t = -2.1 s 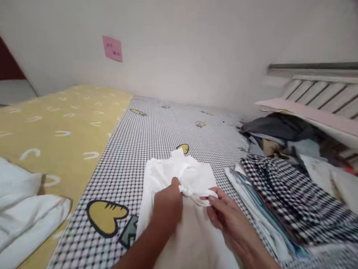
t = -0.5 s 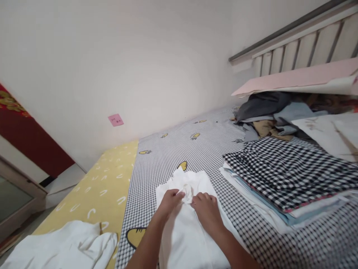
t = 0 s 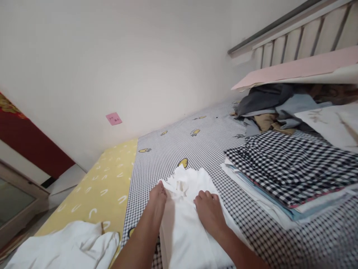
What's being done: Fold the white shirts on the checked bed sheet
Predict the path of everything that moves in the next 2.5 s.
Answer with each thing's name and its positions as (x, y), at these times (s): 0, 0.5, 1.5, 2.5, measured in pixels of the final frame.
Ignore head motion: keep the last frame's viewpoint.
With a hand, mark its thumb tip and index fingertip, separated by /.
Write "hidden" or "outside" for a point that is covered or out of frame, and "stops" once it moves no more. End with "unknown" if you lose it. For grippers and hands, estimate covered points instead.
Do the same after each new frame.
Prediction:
white blouse with neck tie: (187, 212) (188, 213) (192, 217) (203, 240)
right hand: (197, 199)/(197, 206) (201, 202)/(199, 206) (223, 264)/(204, 239) (278, 262)/(265, 240)

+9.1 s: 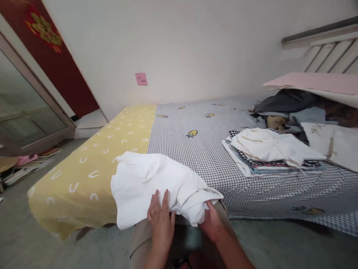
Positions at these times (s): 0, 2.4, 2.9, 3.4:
white short-sleeved shirt: (159, 187) (164, 193) (165, 194) (162, 193)
left hand: (168, 209)/(167, 192) (164, 219)/(166, 213) (168, 220)/(167, 213) (171, 226)/(166, 208)

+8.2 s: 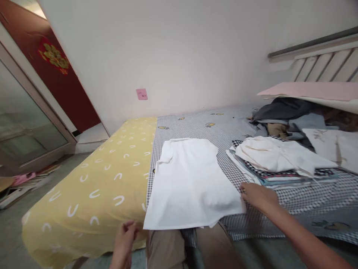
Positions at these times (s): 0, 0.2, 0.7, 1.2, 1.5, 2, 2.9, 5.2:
white short-sleeved shirt: hidden (189, 183) (189, 183) (189, 180) (187, 182) (184, 185) (185, 181) (177, 184)
left hand: (137, 219)/(135, 217) (151, 195)/(153, 188) (181, 172)/(181, 166) (165, 156)/(163, 151) (164, 160)/(162, 155) (147, 185)/(147, 180) (191, 205)/(199, 191) unknown

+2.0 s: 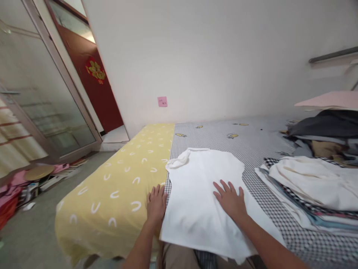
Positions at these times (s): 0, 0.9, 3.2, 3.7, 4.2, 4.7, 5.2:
white short-sleeved shirt: (204, 200) (207, 196) (197, 197) (194, 184) (192, 183) (197, 184) (199, 186)
left hand: (165, 193)/(165, 186) (217, 228)/(227, 213) unknown
right hand: (218, 192)/(216, 183) (262, 220)/(265, 221) (217, 171)/(217, 162) (208, 178)/(208, 170) stops

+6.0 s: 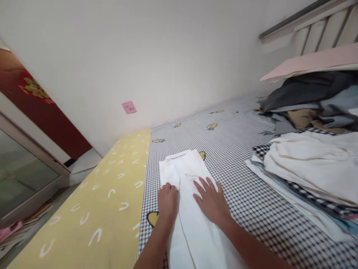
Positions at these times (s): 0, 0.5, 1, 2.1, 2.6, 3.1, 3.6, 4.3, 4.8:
white short-sleeved shirt: (189, 205) (198, 217) (198, 217) (201, 220) (200, 225) (205, 232) (205, 232) (206, 232) outside
left hand: (174, 188)/(176, 189) (177, 188)/(178, 178) outside/(159, 244) outside/(211, 264) outside outside outside outside/(194, 268) outside
right hand: (196, 193)/(194, 181) (197, 194)/(194, 181) (233, 237)/(219, 211) (194, 184)/(195, 178) (176, 197)/(175, 197) (190, 210)/(176, 193) (282, 247)/(248, 225) outside/(231, 258) outside

